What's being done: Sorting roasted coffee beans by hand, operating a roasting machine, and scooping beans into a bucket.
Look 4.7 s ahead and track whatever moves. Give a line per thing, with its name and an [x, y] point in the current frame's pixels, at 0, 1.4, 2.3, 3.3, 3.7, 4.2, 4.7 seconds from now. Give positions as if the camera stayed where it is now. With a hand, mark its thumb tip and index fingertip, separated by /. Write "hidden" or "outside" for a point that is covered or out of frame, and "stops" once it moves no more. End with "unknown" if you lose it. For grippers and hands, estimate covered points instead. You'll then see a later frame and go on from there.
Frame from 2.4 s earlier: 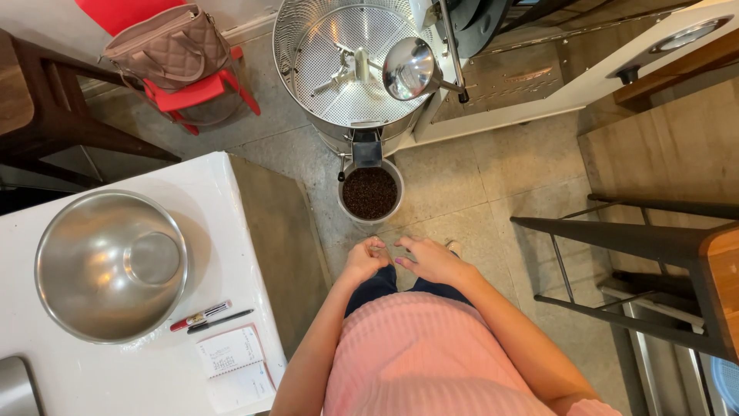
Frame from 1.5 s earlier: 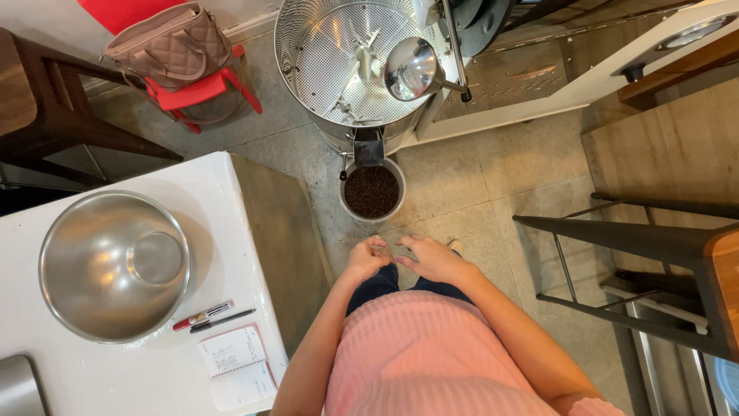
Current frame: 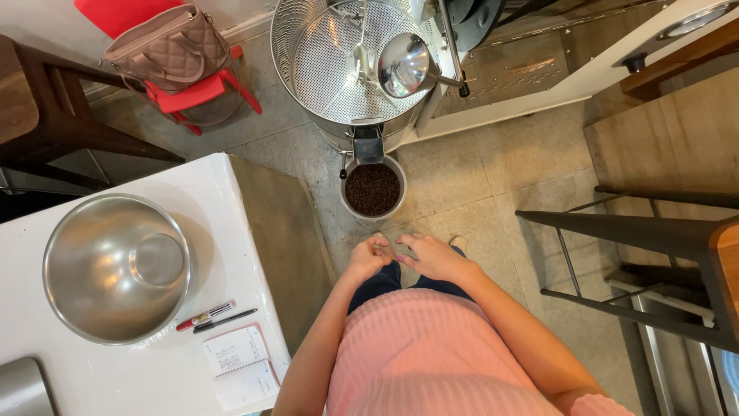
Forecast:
left hand: [390, 261]/[388, 247] [418, 238]/[418, 231] [621, 114]/[621, 118] [683, 47]/[682, 55] [676, 56]/[673, 63] [617, 103]/[611, 113] [572, 150]/[564, 154]
right hand: [401, 258]/[398, 246] [455, 221]/[451, 212] [721, 73]/[710, 67] outside outside [681, 80]/[662, 72] [604, 133]/[585, 127]

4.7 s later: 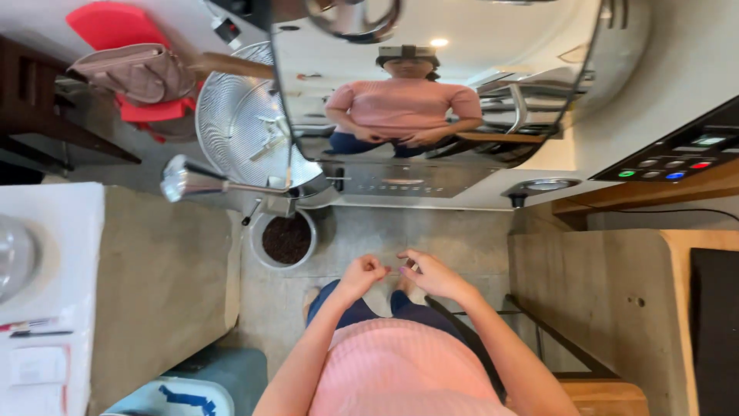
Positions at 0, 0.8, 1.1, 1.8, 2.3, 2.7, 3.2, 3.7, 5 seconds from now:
clear plastic bucket of roasted coffee beans: [284, 238] [284, 238] [284, 238] [284, 238] [284, 238] [284, 238] [287, 242] [283, 242] [276, 289]
left hand: [386, 273]/[382, 275] [227, 349]/[231, 333] [252, 356]/[257, 341] [261, 284]/[261, 284] [277, 267]/[277, 259] [272, 264]/[260, 262] [278, 267]/[267, 265] [271, 267]/[264, 267] [237, 314]/[235, 305]
right hand: [404, 269]/[397, 258] [234, 336]/[239, 327] [248, 313]/[250, 301] [251, 246]/[251, 246] [284, 211]/[285, 210] [274, 206]/[270, 205] [274, 206]/[271, 203] [273, 204]/[267, 203] [284, 302]/[290, 298]

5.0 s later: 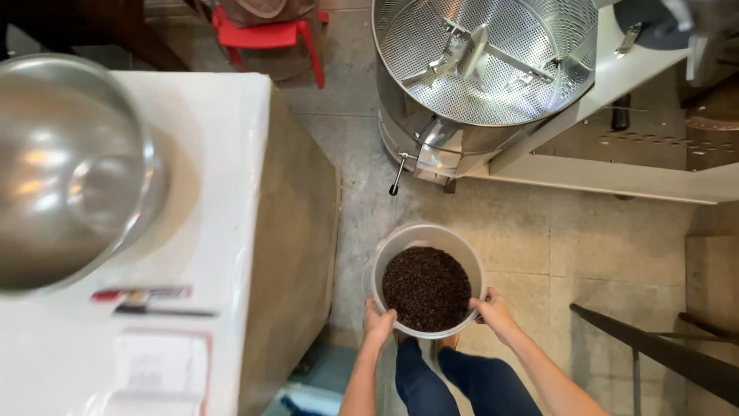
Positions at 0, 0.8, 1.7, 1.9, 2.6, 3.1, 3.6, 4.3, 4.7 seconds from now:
clear plastic bucket of roasted coffee beans: [427, 283] outside outside outside outside outside outside outside outside
left hand: [393, 314]/[381, 300] outside outside outside outside outside outside outside outside
right hand: [470, 304]/[474, 299] outside outside outside outside outside outside outside outside

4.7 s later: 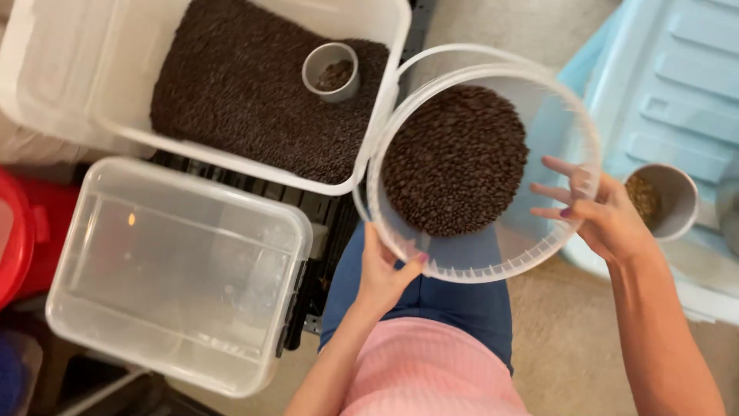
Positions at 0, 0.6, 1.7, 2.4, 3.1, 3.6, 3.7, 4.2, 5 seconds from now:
clear plastic bucket of roasted coffee beans: [476, 170] [448, 185] [455, 196] [456, 201] [452, 202] [455, 204] stops
left hand: [425, 254]/[400, 227] [361, 216]/[352, 207] [367, 217]/[361, 197] [372, 223]/[362, 217] [374, 212]/[358, 216] [373, 216]/[358, 220] [373, 219]/[360, 220] [373, 221]/[366, 211] [376, 223]/[368, 211]
right hand: [566, 213]/[580, 204] [538, 192]/[553, 169] [492, 226]/[482, 200] [507, 166]/[506, 162] [435, 147]/[445, 163] [500, 163]/[485, 151] [502, 170]/[486, 157] [496, 178]/[489, 159] [496, 179]/[492, 154]

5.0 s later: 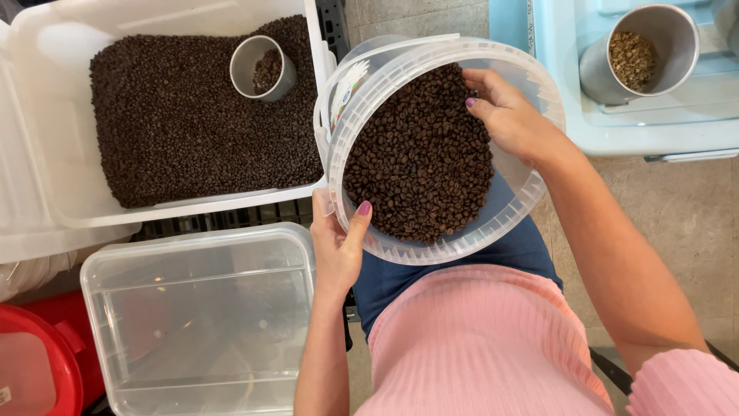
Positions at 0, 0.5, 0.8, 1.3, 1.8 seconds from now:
left hand: [365, 203]/[353, 194] [365, 204]/[353, 190] [368, 206]/[353, 184] [360, 203]/[348, 211] [361, 208]/[352, 208]
right hand: [470, 100]/[456, 75] [460, 94]/[458, 68] [425, 51]/[419, 61] [395, 93]/[391, 92] [452, 96]/[437, 83]

